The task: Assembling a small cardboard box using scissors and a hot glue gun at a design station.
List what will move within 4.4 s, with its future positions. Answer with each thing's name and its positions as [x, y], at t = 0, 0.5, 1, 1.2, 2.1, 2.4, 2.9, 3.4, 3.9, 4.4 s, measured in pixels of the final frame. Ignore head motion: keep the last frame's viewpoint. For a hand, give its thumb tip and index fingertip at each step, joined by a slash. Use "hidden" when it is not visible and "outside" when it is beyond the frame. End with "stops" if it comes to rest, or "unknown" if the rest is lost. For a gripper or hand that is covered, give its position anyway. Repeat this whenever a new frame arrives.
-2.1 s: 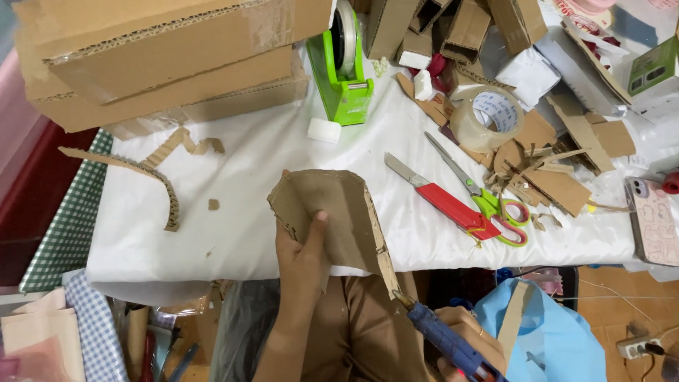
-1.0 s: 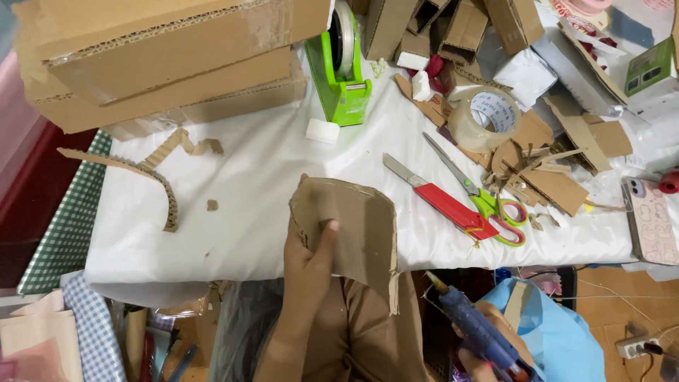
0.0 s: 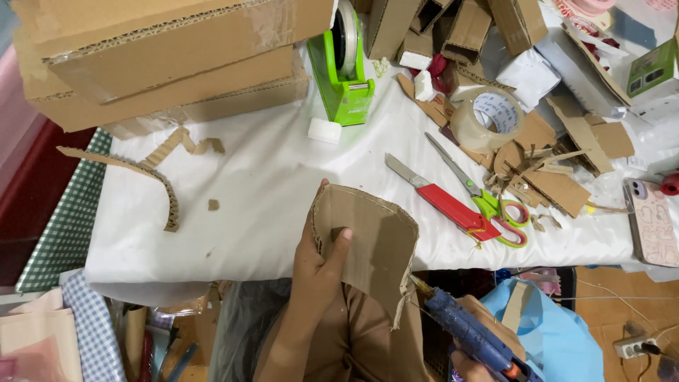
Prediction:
folded cardboard sleeve piece: [368, 242] [358, 239] [267, 239] [245, 224] [262, 262] [287, 255] [332, 241] [370, 267] [386, 267] [390, 268]
blue hot glue gun: [472, 335] [493, 302] [601, 203] [591, 194] [590, 200] stops
white foam block: [325, 131] [325, 131] [325, 131] [325, 131] [325, 135] [345, 143] [398, 251] [448, 260] [472, 261] [465, 269]
left hand: [346, 230]/[324, 185] [347, 228]/[321, 184] [264, 222]/[238, 197] [228, 231]/[196, 207] [213, 276]/[213, 244] [241, 267]/[248, 236] [312, 289]/[306, 248] [330, 327]/[339, 292] [350, 331]/[358, 295] [363, 374]/[360, 306]
right hand: [453, 350]/[458, 346] [474, 318]/[473, 304] [585, 211]/[584, 218] [586, 209]/[597, 221] [337, 149]/[327, 121] [351, 152]/[359, 139] [403, 262]/[416, 271] [452, 268]/[476, 282] [461, 275]/[495, 283] [459, 283]/[472, 281]

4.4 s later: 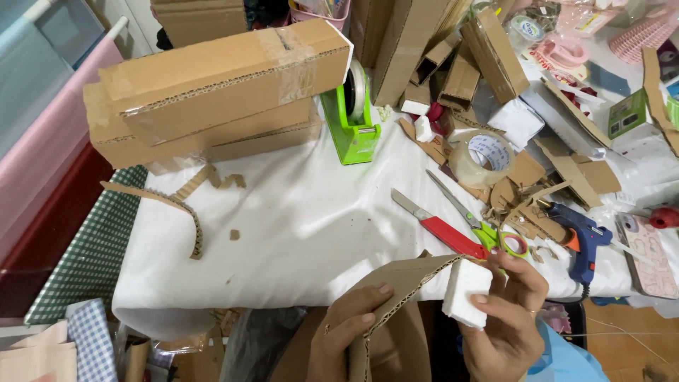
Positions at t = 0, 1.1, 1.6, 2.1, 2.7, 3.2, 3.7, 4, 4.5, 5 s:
folded cardboard sleeve piece: [401, 286] [407, 298] [413, 295] [396, 300] [398, 305] [394, 295] [413, 310] [429, 312] [439, 310] [443, 307]
white foam block: [467, 292] [476, 315] [459, 296] [448, 300] [452, 311] [443, 296] [491, 306] [509, 318] [517, 337] [512, 334]
left hand: [380, 380]/[375, 321] [380, 355]/[366, 332] [369, 372]/[381, 333] [362, 338]/[367, 314] [358, 372]/[373, 310] [368, 344]/[381, 310] outside/[459, 356] [478, 375]/[485, 367] outside/[480, 371] outside/[485, 380]
right hand: [462, 305]/[474, 303] [470, 321]/[483, 324] [454, 302]/[462, 297] [450, 313]/[448, 295] [452, 328]/[458, 293] [429, 312]/[460, 269] [489, 324]/[499, 270] [508, 336]/[511, 293] [523, 341]/[558, 302] [519, 342]/[528, 298]

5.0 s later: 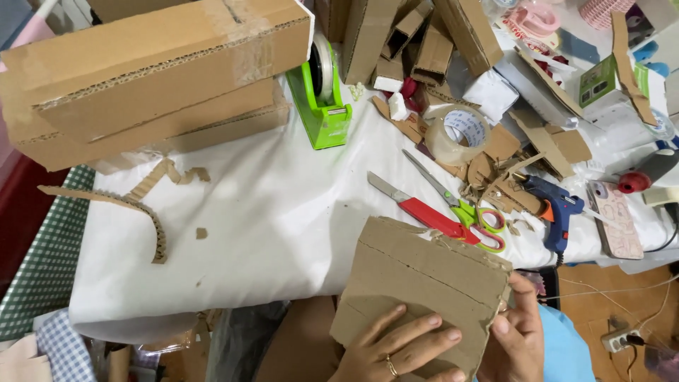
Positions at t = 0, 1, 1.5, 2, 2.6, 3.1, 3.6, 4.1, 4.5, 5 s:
folded cardboard sleeve piece: [422, 292] [402, 283] [389, 279] [393, 287] [396, 293] [406, 289] [418, 289] [413, 290] [408, 282] [412, 283]
white foam block: [491, 313] [481, 307] [449, 299] [450, 303] [447, 307] [447, 298] [451, 279] [438, 276] [432, 266] [437, 264]
left hand: [456, 377]/[465, 365] [352, 286]/[372, 259] [358, 284]/[369, 261] [380, 305]/[380, 281] [378, 321]/[382, 299] [400, 331]/[403, 309] [409, 323]/[406, 286] [402, 326]/[406, 292] [391, 313]/[403, 271] [400, 313]/[411, 270]
right hand: [498, 319]/[506, 274] [501, 313]/[486, 293] [465, 313]/[465, 253] [463, 317]/[459, 259] [456, 323]/[457, 273] [450, 322]/[465, 271] [451, 303]/[476, 261] [452, 312]/[464, 261] [430, 295]/[464, 255] [432, 289]/[467, 253]

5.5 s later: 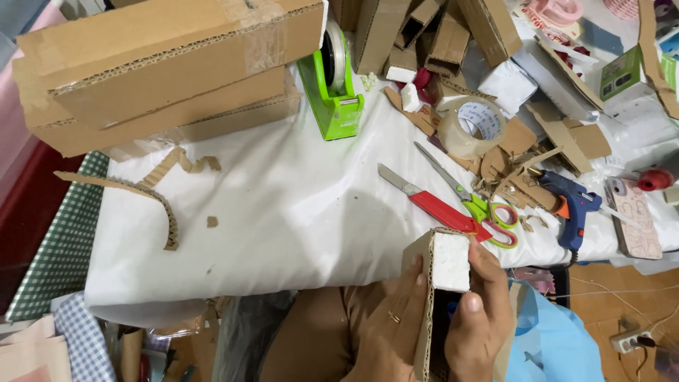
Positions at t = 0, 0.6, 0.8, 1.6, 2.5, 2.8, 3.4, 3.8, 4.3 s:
folded cardboard sleeve piece: [426, 286] [409, 280] [409, 281] [418, 286] [401, 318] [402, 325] [406, 320] [408, 304] [411, 311]
white foam block: [451, 262] [417, 255] [418, 255] [425, 255] [422, 252] [422, 255] [418, 248] [422, 252] [421, 273]
left hand: [440, 327]/[419, 278] [414, 286]/[369, 256] [423, 300]/[369, 257] [410, 294]/[386, 233] [406, 290]/[393, 234] [415, 296]/[397, 236] [411, 292]/[389, 230] [416, 297]/[389, 228] [417, 312]/[409, 264]
right hand: [470, 295]/[470, 249] [443, 300]/[443, 267] [446, 302]/[445, 271] [445, 304]/[447, 287] [435, 282]/[454, 265] [436, 280]/[445, 285] [444, 286]/[464, 242] [444, 287]/[453, 255] [442, 312]/[443, 270]

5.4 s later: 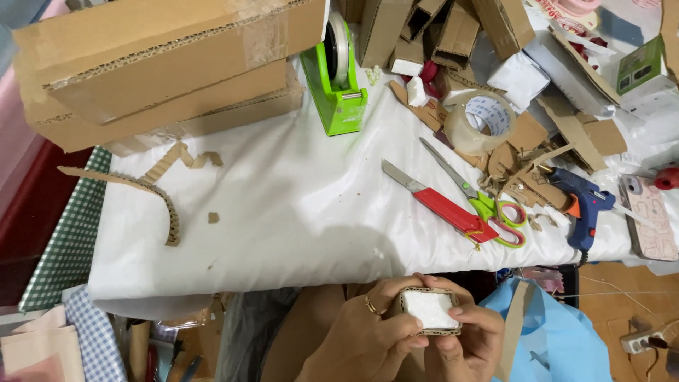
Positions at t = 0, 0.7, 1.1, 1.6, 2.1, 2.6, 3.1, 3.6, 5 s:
folded cardboard sleeve piece: [426, 320] [432, 321] [425, 319] [415, 345] [410, 319] [407, 315] [368, 281] [414, 279] [414, 290]
white foam block: [430, 310] [436, 308] [425, 308] [417, 339] [414, 316] [405, 310] [314, 243] hidden hidden
left hand: [422, 337]/[413, 331] [424, 329]/[414, 308] [430, 319]/[414, 293] [440, 359]/[416, 305] [401, 322]/[407, 271] [380, 291]/[405, 289] [284, 242]/[300, 221] [376, 266]/[379, 238] [399, 291]/[418, 273]
right hand: [447, 336]/[452, 316] [444, 337]/[420, 315] [436, 336]/[420, 309] [417, 353]/[402, 312] [405, 334]/[459, 315] [395, 341]/[434, 296] [395, 327]/[418, 281] [461, 287]/[469, 265] [426, 292]/[422, 294]

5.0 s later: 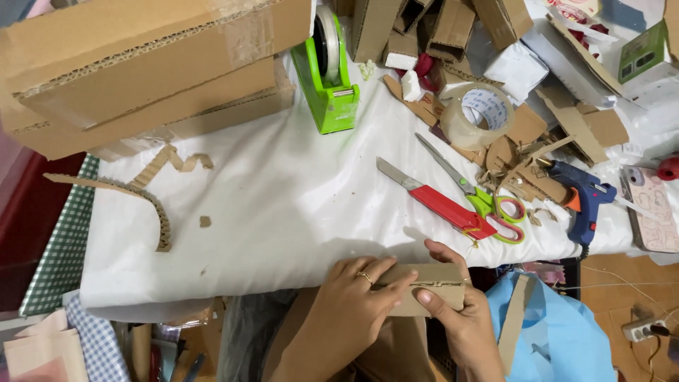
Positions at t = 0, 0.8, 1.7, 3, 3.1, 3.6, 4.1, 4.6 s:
folded cardboard sleeve piece: [408, 290] [417, 299] [411, 308] [428, 307] [427, 307] [427, 307] [394, 254] [366, 183]
left hand: [393, 291]/[412, 273] [410, 314]/[431, 284] [410, 308]/[440, 293] [403, 324]/[419, 284] [396, 322]/[415, 286] [399, 320]/[408, 283] [343, 265]/[347, 254] [329, 194]/[325, 179]
right hand: [421, 291]/[418, 293] [438, 298]/[429, 301] [480, 291]/[460, 304] [479, 287]/[480, 304] [477, 286]/[481, 307] [462, 298]/[455, 304] [436, 241]/[438, 222] [426, 180]/[422, 163]

